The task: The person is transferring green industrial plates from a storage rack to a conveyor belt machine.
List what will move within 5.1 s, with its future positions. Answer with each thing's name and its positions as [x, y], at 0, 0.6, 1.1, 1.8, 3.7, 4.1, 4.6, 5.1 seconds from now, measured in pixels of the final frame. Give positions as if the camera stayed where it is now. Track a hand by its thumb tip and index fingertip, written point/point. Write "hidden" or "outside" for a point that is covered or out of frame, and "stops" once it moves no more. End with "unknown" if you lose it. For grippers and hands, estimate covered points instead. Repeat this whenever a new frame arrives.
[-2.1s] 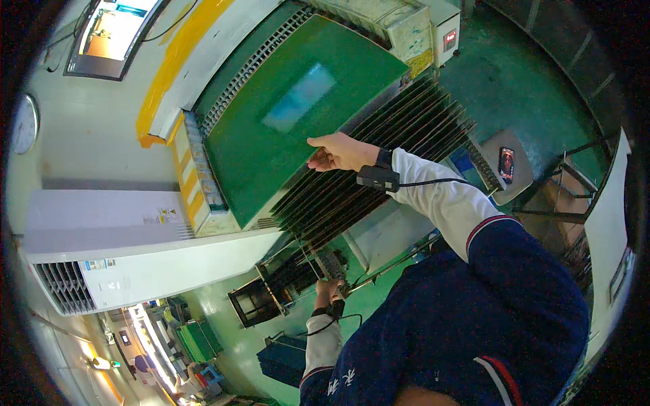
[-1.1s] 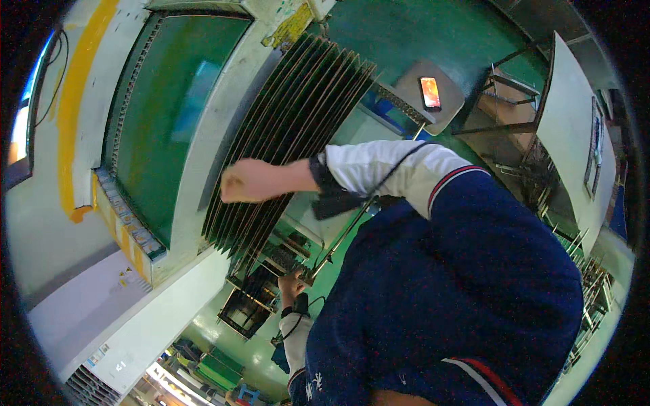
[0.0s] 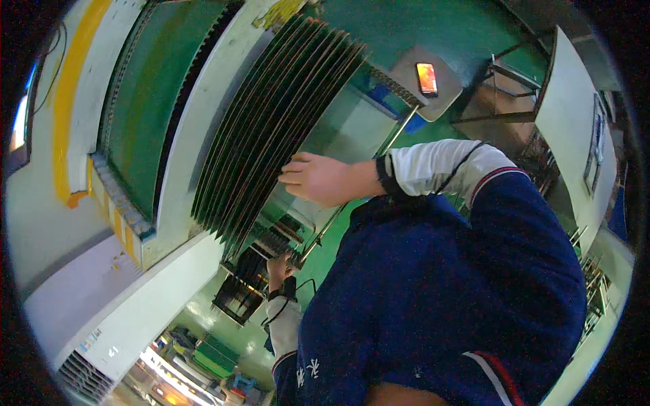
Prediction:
green rectangular plate: [295, 151] [295, 151] [301, 144] [295, 145] [296, 141] [296, 141] [294, 139] [270, 171]
left hand: [294, 266]/[287, 260] [292, 267]/[288, 258] [292, 269]/[289, 256] [290, 260]/[285, 264] [292, 273]/[289, 259] [294, 274]/[290, 262] [290, 270]/[289, 258] [292, 245]/[285, 249]
right hand: [308, 198]/[294, 189] [303, 195]/[296, 188] [300, 182]/[299, 177] [304, 182]/[301, 180] [297, 175]/[298, 174] [297, 177]/[296, 175] [298, 176]/[296, 173] [276, 176]/[278, 167]

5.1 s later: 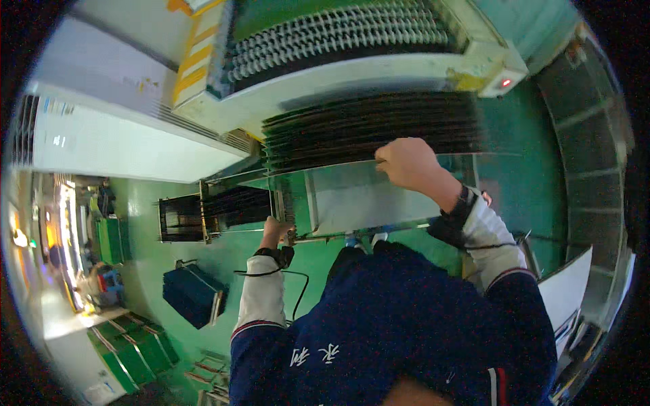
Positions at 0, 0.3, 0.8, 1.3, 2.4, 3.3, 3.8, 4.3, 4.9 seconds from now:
green rectangular plate: [371, 161] [314, 125] [306, 65] [274, 63] [318, 36] [346, 29] [374, 42] [398, 39] [398, 39]
left hand: [293, 227]/[282, 225] [293, 227]/[282, 225] [294, 223]/[282, 223] [281, 224]/[279, 225] [291, 234]/[281, 233] [292, 234]/[279, 234] [281, 238]/[274, 236] [273, 246]/[275, 238] [274, 242]/[279, 235]
right hand: [383, 169]/[387, 165] [439, 111]/[446, 101] [425, 94]/[420, 77] [347, 90]/[346, 93] [351, 85]/[351, 88] [352, 80]/[356, 84] [342, 73]/[339, 79] [361, 183]/[359, 167] [384, 193]/[384, 181]

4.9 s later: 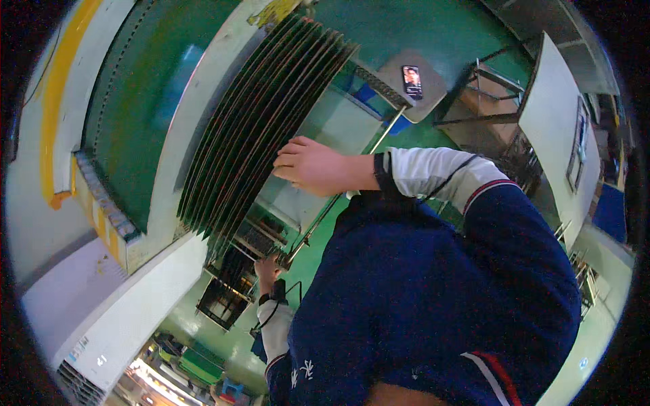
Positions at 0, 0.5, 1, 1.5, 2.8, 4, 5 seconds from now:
left hand: [279, 265]/[277, 257] [274, 257]/[275, 258] [273, 263]/[274, 253] [271, 253]/[272, 255] [235, 236]/[221, 237] [265, 189]/[252, 189] [265, 189]/[256, 184]
right hand: [295, 184]/[285, 175] [300, 166]/[298, 161] [295, 161]/[296, 158] [291, 157]/[292, 155] [287, 160]/[286, 159] stops

